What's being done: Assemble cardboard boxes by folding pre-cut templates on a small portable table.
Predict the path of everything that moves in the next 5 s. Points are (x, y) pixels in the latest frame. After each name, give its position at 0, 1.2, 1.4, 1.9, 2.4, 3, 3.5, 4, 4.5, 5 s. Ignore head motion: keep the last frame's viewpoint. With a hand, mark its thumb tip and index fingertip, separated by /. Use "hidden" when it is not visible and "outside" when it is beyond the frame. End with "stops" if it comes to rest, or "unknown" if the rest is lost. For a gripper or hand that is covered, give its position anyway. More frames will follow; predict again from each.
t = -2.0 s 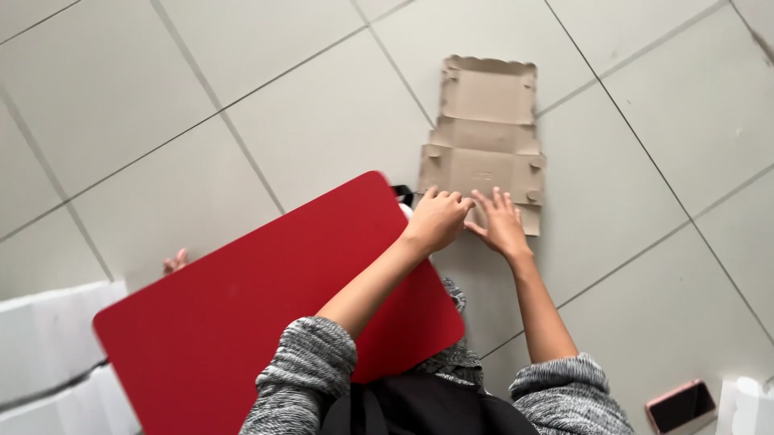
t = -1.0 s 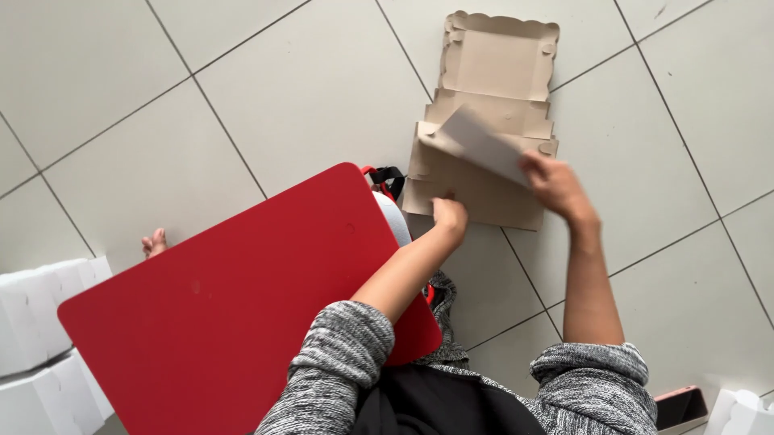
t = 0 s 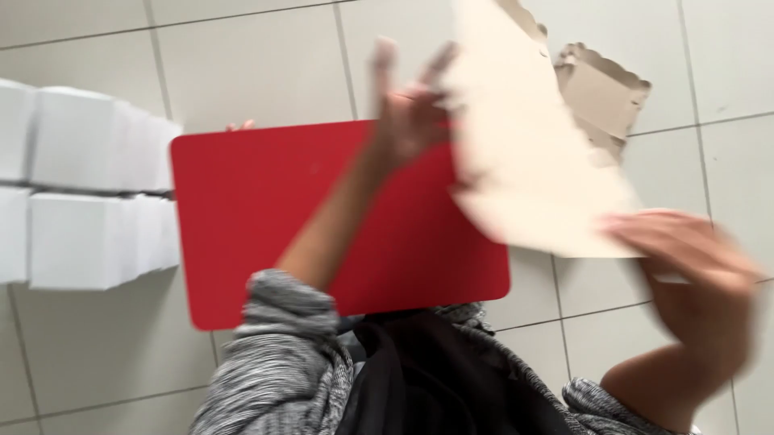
white and brown cardboard box template: (532, 139) (361, 188) (357, 210) (354, 195) (355, 192) (359, 198) (360, 196) (358, 190) (304, 176) (277, 181)
left hand: (390, 56)/(458, 57) (333, 324)/(328, 269) (320, 317)/(323, 294) (328, 219)/(270, 180) (312, 189)/(295, 150) (329, 181)/(312, 144) (334, 177)/(325, 145) (312, 154)/(320, 138) (342, 193)/(352, 173) (371, 211)/(357, 208)
right hand: (636, 242)/(619, 232) (407, 302)/(400, 250) (416, 304)/(405, 282) (383, 195)/(387, 164) (380, 180)/(368, 122) (368, 176)/(370, 144) (393, 167)/(394, 134) (404, 150)/(410, 137) (383, 160)/(382, 152) (363, 183)/(365, 187)

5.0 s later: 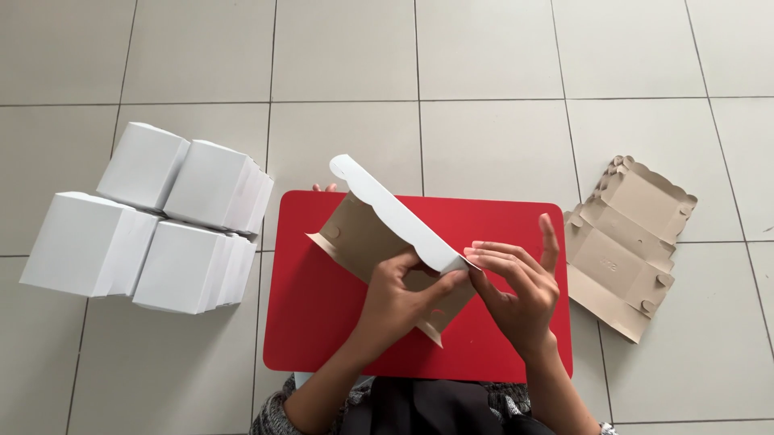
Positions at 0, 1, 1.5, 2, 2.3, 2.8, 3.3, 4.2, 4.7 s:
white and brown cardboard box template: (393, 244) (387, 236) (385, 236) (398, 240) (438, 252) (425, 264) (417, 272) (410, 281) (409, 280)
left hand: (473, 281)/(453, 277) (440, 277)/(445, 254) (444, 277)/(449, 251) (439, 278)/(443, 282) (414, 304)/(418, 307) (420, 291)/(425, 239) (431, 289)/(431, 264) (438, 299)/(428, 277) (439, 296)/(428, 275)
right hand: (466, 256)/(468, 260) (451, 264)/(457, 278) (453, 272)/(452, 266) (470, 272)/(478, 263) (530, 206)/(527, 183) (468, 252)/(464, 242) (458, 267)/(459, 261) (451, 273)/(460, 278) (455, 274)/(462, 278)

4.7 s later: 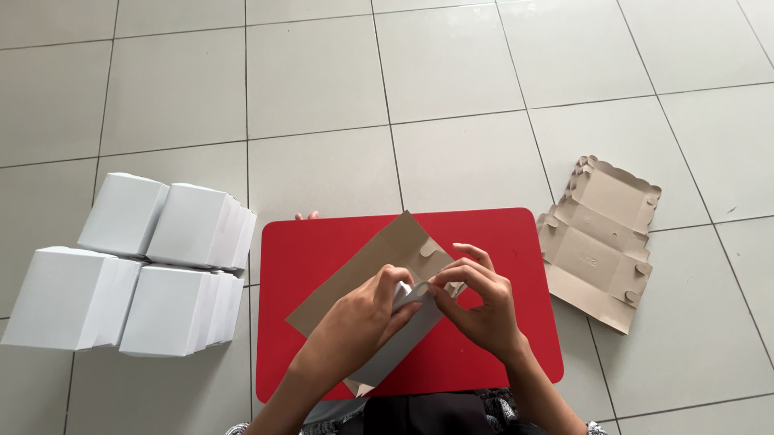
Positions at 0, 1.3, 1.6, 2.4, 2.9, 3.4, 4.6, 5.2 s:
white and brown cardboard box template: (387, 296) (375, 273) (370, 270) (378, 245) (375, 245) (346, 277) (350, 268) (354, 253)
left hand: (418, 308)/(405, 290) (438, 324)/(438, 302) (425, 365)/(420, 306) (421, 321)/(413, 278) (391, 298)/(402, 279) (382, 305)/(393, 284) (385, 300)/(377, 314) (399, 277)/(391, 283)
right hand: (430, 285)/(437, 289) (438, 312)/(432, 318) (416, 335)/(416, 325) (472, 248)/(489, 237) (483, 214)/(482, 230) (403, 322)/(413, 325) (430, 301)/(434, 303) (417, 281)/(420, 283)

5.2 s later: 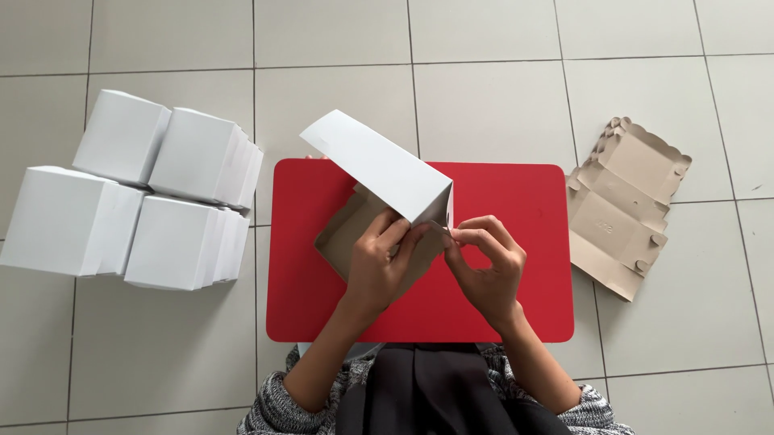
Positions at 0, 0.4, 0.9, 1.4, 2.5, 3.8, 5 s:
white and brown cardboard box template: (381, 199) (377, 205) (368, 200) (368, 204) (393, 197) (387, 216) (364, 196)
left hand: (427, 228)/(417, 234) (424, 234)/(427, 238) (433, 242)/(436, 220) (429, 258)/(431, 223) (435, 247)/(435, 240) (431, 230)/(435, 222) (429, 249)/(435, 228)
right hand: (446, 233)/(449, 236) (445, 231)/(447, 233) (439, 226)/(443, 229) (430, 233)/(434, 220) (431, 244)/(476, 202) (446, 227)/(451, 226) (519, 245)/(473, 196)

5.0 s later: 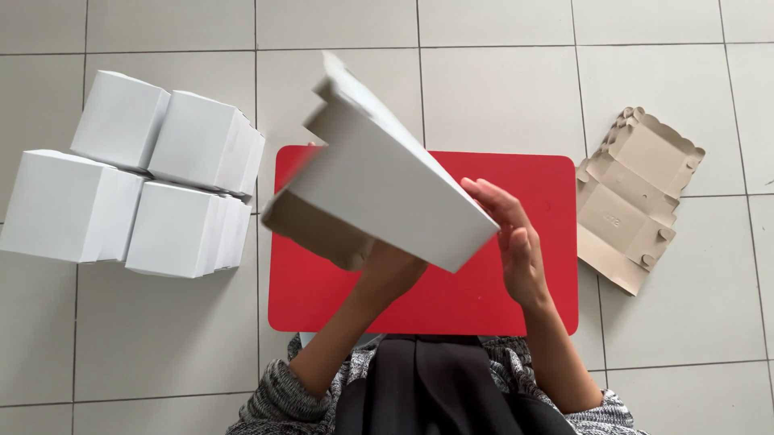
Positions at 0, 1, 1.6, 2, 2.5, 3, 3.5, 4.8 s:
white and brown cardboard box template: (369, 181) (437, 208) (432, 214) (438, 210) (424, 216) (415, 222) stops
left hand: (433, 236)/(441, 215) (480, 275)/(470, 271) (399, 194)/(440, 195) (406, 192)/(418, 198) (421, 204)/(427, 207) (426, 211)/(433, 206) (435, 219)/(443, 208) (438, 237)/(437, 214)
right hand: (529, 235)/(482, 183) (521, 191)/(507, 178) (480, 214)/(485, 192) (507, 204)/(497, 221) (458, 238)/(469, 190) (438, 275)/(453, 197) (448, 214)/(450, 213) (439, 216)/(438, 210)

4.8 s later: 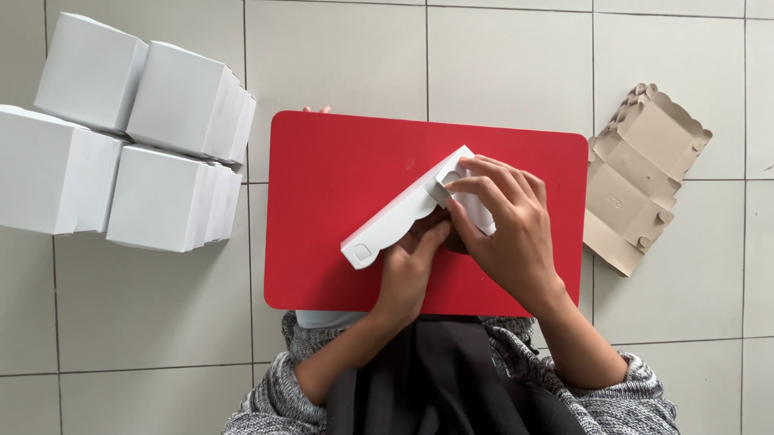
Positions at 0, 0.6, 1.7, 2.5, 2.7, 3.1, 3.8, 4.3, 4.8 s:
white and brown cardboard box template: (420, 205) (421, 202) (437, 188) (432, 170) (441, 171) (442, 221) (443, 200) (448, 195) (399, 201)
left hand: (449, 219)/(448, 193) (467, 230)/(460, 197) (465, 209)/(459, 191) (448, 212)/(449, 178) (438, 252)/(442, 198) (357, 200)/(396, 208) (418, 189)/(429, 151) (428, 197)/(411, 140) (425, 247)/(383, 175)
right hand: (452, 196)/(452, 190) (448, 202)/(451, 178) (484, 209)/(490, 214) (474, 222)/(478, 199) (506, 198)/(524, 168) (530, 179)/(526, 173) (448, 284)/(449, 213) (438, 264)/(453, 202) (451, 207)/(465, 168)

